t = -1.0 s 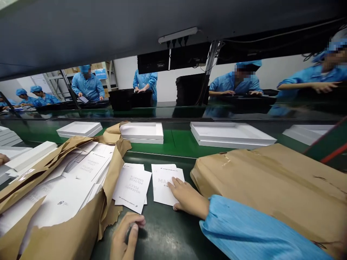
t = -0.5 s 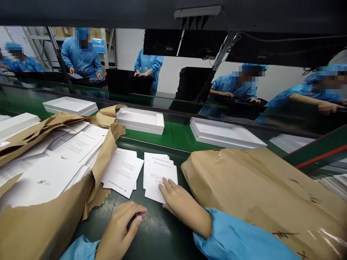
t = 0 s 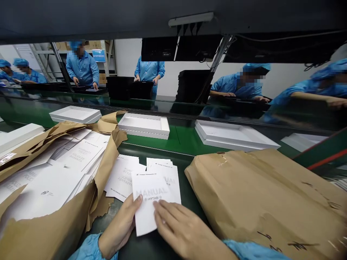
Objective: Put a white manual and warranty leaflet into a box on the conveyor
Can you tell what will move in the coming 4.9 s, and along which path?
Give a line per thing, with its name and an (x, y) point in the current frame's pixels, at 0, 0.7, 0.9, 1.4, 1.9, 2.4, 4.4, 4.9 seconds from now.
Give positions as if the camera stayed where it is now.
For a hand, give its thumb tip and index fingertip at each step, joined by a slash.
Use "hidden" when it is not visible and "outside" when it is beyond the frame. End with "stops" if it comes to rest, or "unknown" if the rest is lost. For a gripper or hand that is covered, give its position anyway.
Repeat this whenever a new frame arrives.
white manual booklet: (150, 200) (170, 171) (169, 173) (178, 170) (172, 208) (174, 176) (171, 117) (170, 121)
white warranty leaflet: (121, 178) (126, 180) (126, 181) (135, 182) (149, 254) (146, 173) hidden hidden
left hand: (140, 191)/(148, 188) (126, 184)/(118, 166) (127, 188)/(118, 166) (121, 169)/(120, 175) (152, 200)/(156, 196) (145, 180)/(147, 177) unknown
right hand: (167, 218)/(158, 209) (183, 169)/(176, 164) (183, 170)/(176, 164) (193, 167)/(185, 161) (182, 189)/(172, 175) (187, 170)/(186, 160) (172, 119)/(172, 119) unknown

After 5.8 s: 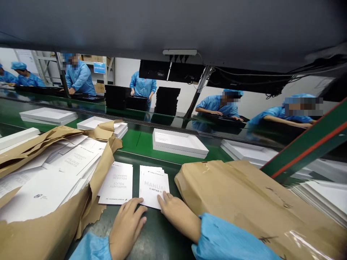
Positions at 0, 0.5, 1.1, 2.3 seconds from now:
white manual booklet: (155, 189) (147, 205) (173, 180) (168, 188)
white warranty leaflet: (117, 184) (117, 184) (119, 185) (145, 189)
left hand: (142, 216)/(148, 212) (138, 195)/(143, 188) (120, 205)/(121, 182) (142, 191)/(142, 182)
right hand: (166, 207)/(159, 198) (163, 224)/(153, 212) (183, 181)/(177, 174) (176, 188)/(174, 175)

